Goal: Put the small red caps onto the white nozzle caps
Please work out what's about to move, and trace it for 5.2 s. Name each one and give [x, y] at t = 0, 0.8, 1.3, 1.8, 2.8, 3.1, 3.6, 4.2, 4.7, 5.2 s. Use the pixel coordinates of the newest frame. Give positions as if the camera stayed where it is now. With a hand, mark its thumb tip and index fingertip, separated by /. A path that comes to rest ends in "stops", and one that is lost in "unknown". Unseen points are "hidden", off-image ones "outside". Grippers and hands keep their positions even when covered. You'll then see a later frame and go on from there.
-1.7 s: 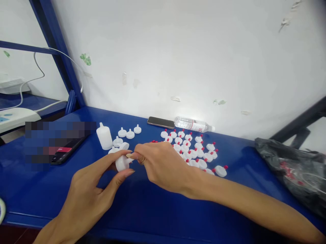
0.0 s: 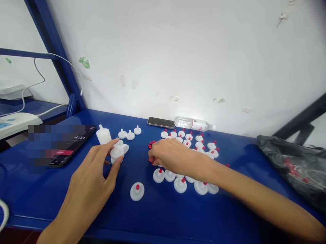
white nozzle cap: [117, 153] [128, 163] [123, 160] [120, 166] [162, 191] stops
white nozzle cap: [125, 148] [125, 148] [125, 148] [125, 148] [125, 148] [125, 145] [125, 159] [130, 163] [124, 162] [129, 170]
white nozzle cap: hidden hidden hidden hidden [119, 159] [120, 158] [111, 153] [104, 152] stops
small red cap: hidden [129, 147] [132, 152] [143, 164] [164, 186] stops
left hand: [121, 155]/[119, 140] [134, 167]/[133, 155] [131, 164]/[128, 150] [122, 170]/[124, 155] [119, 160]/[119, 150] [122, 159]/[124, 146] [129, 163]/[127, 152] [132, 166]/[133, 156] [132, 164]/[129, 151] [137, 174]/[138, 161]
right hand: [160, 159]/[158, 167] [132, 149]/[129, 150] [129, 157]/[132, 157] [131, 161]/[135, 170] [144, 154]/[160, 161] [153, 159]/[153, 161] [146, 151]/[144, 156] [138, 158]/[131, 158] [133, 159]/[143, 168] [148, 168]/[138, 168]

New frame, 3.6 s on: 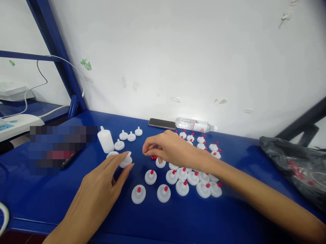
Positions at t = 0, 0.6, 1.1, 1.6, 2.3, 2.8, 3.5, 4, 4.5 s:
white nozzle cap: [126, 161] [131, 165] [125, 164] [130, 172] [129, 173] [131, 174] [139, 159] [146, 166] [146, 166]
white nozzle cap: [112, 155] [105, 154] [105, 154] [105, 154] [105, 154] [105, 154] [105, 154] [107, 154] [111, 157]
small red cap: hidden hidden [134, 161] hidden hidden hidden hidden hidden [147, 161]
left hand: [130, 165]/[129, 154] [133, 168]/[135, 157] [133, 166]/[130, 153] [139, 176]/[139, 163] [135, 174]/[138, 165] [139, 176]/[139, 164] [126, 165]/[127, 166] [114, 161]/[109, 149] [115, 160]/[110, 149]
right hand: [147, 153]/[146, 158] [139, 160]/[133, 160] [134, 161]/[144, 170] [149, 171]/[139, 170] [151, 172]/[141, 171] [148, 171]/[142, 173] [139, 149]/[164, 163] [139, 152]/[161, 165] [152, 157]/[153, 157]

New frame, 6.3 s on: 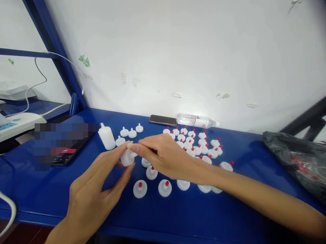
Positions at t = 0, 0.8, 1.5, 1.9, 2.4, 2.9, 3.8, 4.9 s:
white nozzle cap: [127, 157] [126, 170] [145, 149] [147, 156] [149, 154] stops
white nozzle cap: [120, 141] [120, 141] [120, 141] [120, 142] [127, 150] [131, 146] [139, 143] [143, 132]
small red cap: hidden hidden [149, 143] [147, 147] [150, 150] stops
left hand: [129, 162]/[131, 146] [125, 172]/[133, 156] [128, 161]/[132, 152] [127, 153]/[130, 141] [129, 147]/[129, 138] [131, 147]/[130, 145] [142, 147]/[144, 139] [152, 137]/[148, 126]
right hand: [130, 147]/[152, 161] [128, 165]/[136, 168] [145, 145]/[151, 146] [144, 151]/[150, 150] [147, 145]/[151, 149] [166, 148]/[164, 153] [148, 131]/[145, 132] [148, 121]/[160, 136]

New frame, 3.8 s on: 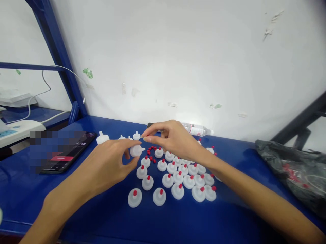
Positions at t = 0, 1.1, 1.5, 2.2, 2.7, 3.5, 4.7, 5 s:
white nozzle cap: [136, 150] [140, 140] [139, 141] [150, 146] [158, 170] stops
white nozzle cap: [137, 136] [137, 136] [137, 136] [137, 136] [137, 136] [135, 133] [135, 146] [134, 145]
small red cap: [143, 138] hidden hidden hidden hidden [157, 169] stops
left hand: [139, 155]/[141, 146] [148, 145]/[145, 135] [143, 144]/[146, 133] [138, 154]/[140, 137] [123, 156]/[133, 142] [131, 141]/[128, 126] [142, 147]/[141, 140] [141, 147]/[138, 138]
right hand: [145, 139]/[142, 140] [145, 131]/[155, 144] [146, 133]/[148, 146] [150, 140]/[168, 153] [154, 171]/[166, 169] [137, 131]/[144, 137] [160, 151]/[156, 154] [145, 134]/[143, 134]

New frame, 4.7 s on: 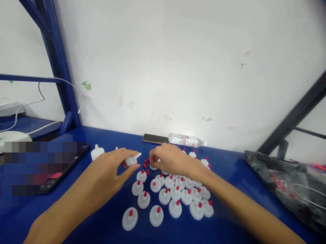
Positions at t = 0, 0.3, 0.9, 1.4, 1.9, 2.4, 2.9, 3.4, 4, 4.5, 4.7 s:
white nozzle cap: [132, 160] [131, 159] [128, 149] [131, 152] [134, 154] [130, 153] [130, 156] [124, 154] [130, 158] stops
small red cap: hidden [142, 144] hidden hidden hidden hidden hidden hidden [144, 152] hidden hidden
left hand: [140, 161]/[138, 153] [139, 160]/[135, 151] [139, 151]/[133, 140] [141, 155]/[139, 141] [140, 154]/[141, 144] [141, 157]/[138, 139] [144, 156]/[129, 175] [135, 147]/[127, 173] [143, 159]/[129, 178] [146, 158]/[132, 178] [146, 157]/[134, 180]
right hand: [157, 164]/[153, 168] [143, 147]/[142, 147] [137, 148]/[138, 150] [140, 146]/[151, 157] [140, 145]/[152, 161] [134, 147]/[155, 163] [139, 145]/[153, 163] [145, 135]/[157, 157] [139, 143]/[161, 162] [141, 144]/[155, 166] [142, 147]/[154, 167]

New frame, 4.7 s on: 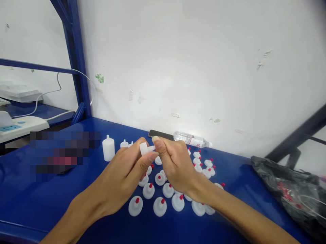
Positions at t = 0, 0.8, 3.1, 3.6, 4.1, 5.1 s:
white nozzle cap: [145, 149] [145, 151] [167, 191] [162, 190] [165, 184] [143, 176]
left hand: [157, 149]/[144, 169] [154, 152]/[143, 160] [182, 185]/[166, 208] [172, 186]/[162, 200] [182, 181]/[171, 203] [148, 176]/[143, 167]
right hand: [154, 139]/[164, 160] [147, 141]/[155, 167] unknown

